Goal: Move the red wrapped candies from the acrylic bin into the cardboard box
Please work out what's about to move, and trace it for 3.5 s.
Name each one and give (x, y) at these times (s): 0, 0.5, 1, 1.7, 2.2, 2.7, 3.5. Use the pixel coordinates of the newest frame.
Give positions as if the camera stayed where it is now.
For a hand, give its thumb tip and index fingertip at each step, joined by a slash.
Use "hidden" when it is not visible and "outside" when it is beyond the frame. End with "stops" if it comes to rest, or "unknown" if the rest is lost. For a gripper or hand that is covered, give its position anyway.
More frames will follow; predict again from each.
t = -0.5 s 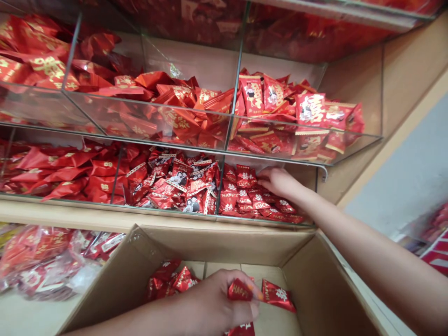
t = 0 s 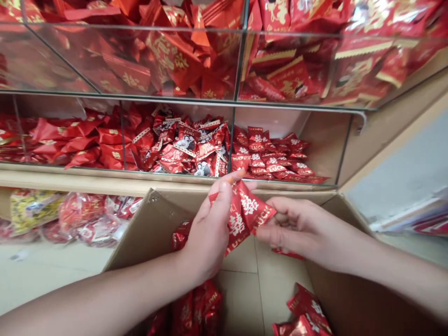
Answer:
red HAPPY LUCK candy packet: (234, 222) (228, 212) (233, 207) (234, 211) (234, 216) stops
red HAPPY LUCK candy packet: (256, 210) (258, 201) hidden hidden hidden hidden hidden
red HAPPY LUCK candy packet: hidden hidden (263, 223) (264, 227) (260, 206) hidden hidden
left hand: (229, 182)/(242, 172) (241, 178)/(240, 166) (259, 200)/(255, 208) (260, 205)/(255, 200) (258, 199)/(250, 190) (259, 210)/(251, 197) (260, 211)/(250, 198)
right hand: (263, 227)/(268, 231) (269, 209)/(273, 221) (290, 160)/(286, 161) (290, 165)/(287, 167) (290, 225)/(267, 211) (288, 163)/(289, 167) (280, 151)/(281, 144)

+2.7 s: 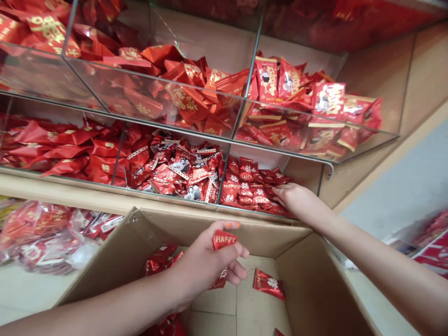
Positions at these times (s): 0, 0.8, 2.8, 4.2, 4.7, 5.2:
left hand: (246, 244)/(239, 229) (247, 245)/(238, 229) (243, 248)/(237, 231) (250, 249)/(243, 255) (252, 253)/(243, 255) (251, 253)/(242, 255)
right hand: (274, 197)/(276, 200) (268, 184)/(269, 177) (259, 162)/(263, 168) (278, 189)/(276, 181) (273, 192)/(273, 188) (275, 179)/(275, 181)

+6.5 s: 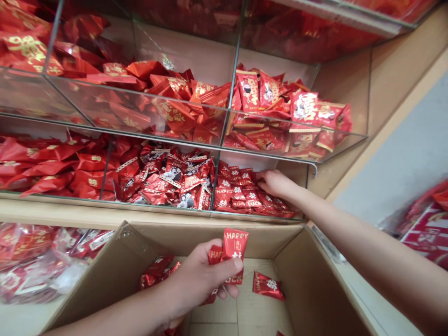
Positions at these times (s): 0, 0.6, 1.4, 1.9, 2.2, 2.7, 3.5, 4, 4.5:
red HAPPY LUCK candy packet: (216, 258) (214, 257) (215, 259) (214, 259) (213, 256) (210, 272) (209, 254) (211, 252) (215, 254)
red HAPPY LUCK candy packet: (234, 254) (234, 255) (234, 255) (233, 255) (231, 253) (228, 236) (239, 195) (237, 170) hidden
left hand: (244, 261)/(236, 263) (244, 261)/(236, 264) (246, 263)/(235, 266) (245, 261)/(235, 263) (243, 259)/(234, 260) (228, 231)/(232, 247) (230, 226)/(230, 224) (232, 247)/(230, 237) (236, 251)/(233, 240)
right hand: (260, 183)/(257, 182) (251, 188)/(247, 170) (250, 188)/(248, 172) (229, 174)/(227, 166) (223, 167)/(218, 162) (247, 200)/(244, 207) (240, 199)/(239, 189) (237, 170)/(239, 174) (227, 176)/(227, 170)

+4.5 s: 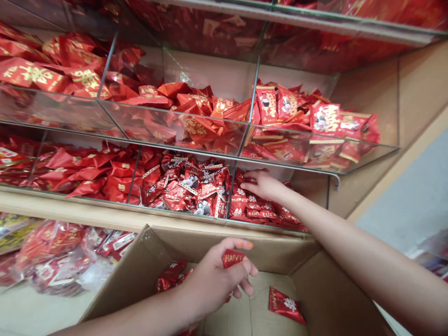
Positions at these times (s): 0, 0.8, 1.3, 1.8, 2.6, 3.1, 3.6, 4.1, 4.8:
red HAPPY LUCK candy packet: (232, 262) (234, 267) (235, 268) (235, 268) (235, 269) (233, 269) (234, 271) stops
left hand: (254, 261)/(250, 249) (256, 270)/(251, 258) (257, 271)/(252, 259) (257, 273)/(253, 259) (256, 273)/(252, 261) (254, 275)/(250, 262) (255, 277)/(250, 265) (256, 280)/(253, 267) (256, 279)/(253, 269)
right hand: (242, 183)/(242, 177) (243, 173)/(239, 168) (253, 198)/(256, 188) (250, 198)/(256, 191) (241, 183)/(236, 171) (234, 178)/(231, 172) (235, 175)/(232, 170) (265, 173)/(263, 171) (270, 193)/(272, 187)

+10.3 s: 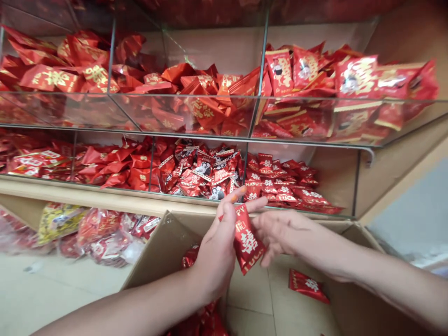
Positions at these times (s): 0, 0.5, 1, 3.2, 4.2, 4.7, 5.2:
red HAPPY LUCK candy packet: (245, 239) (267, 223) hidden hidden hidden hidden hidden
left hand: (232, 202)/(242, 189) (249, 208)/(250, 189) (286, 175)/(284, 148) (294, 183)/(291, 170) (269, 174)/(272, 156) (270, 161)/(267, 157) (289, 174)/(280, 159)
right hand: (255, 223)/(246, 244) (274, 233)/(264, 227) unknown

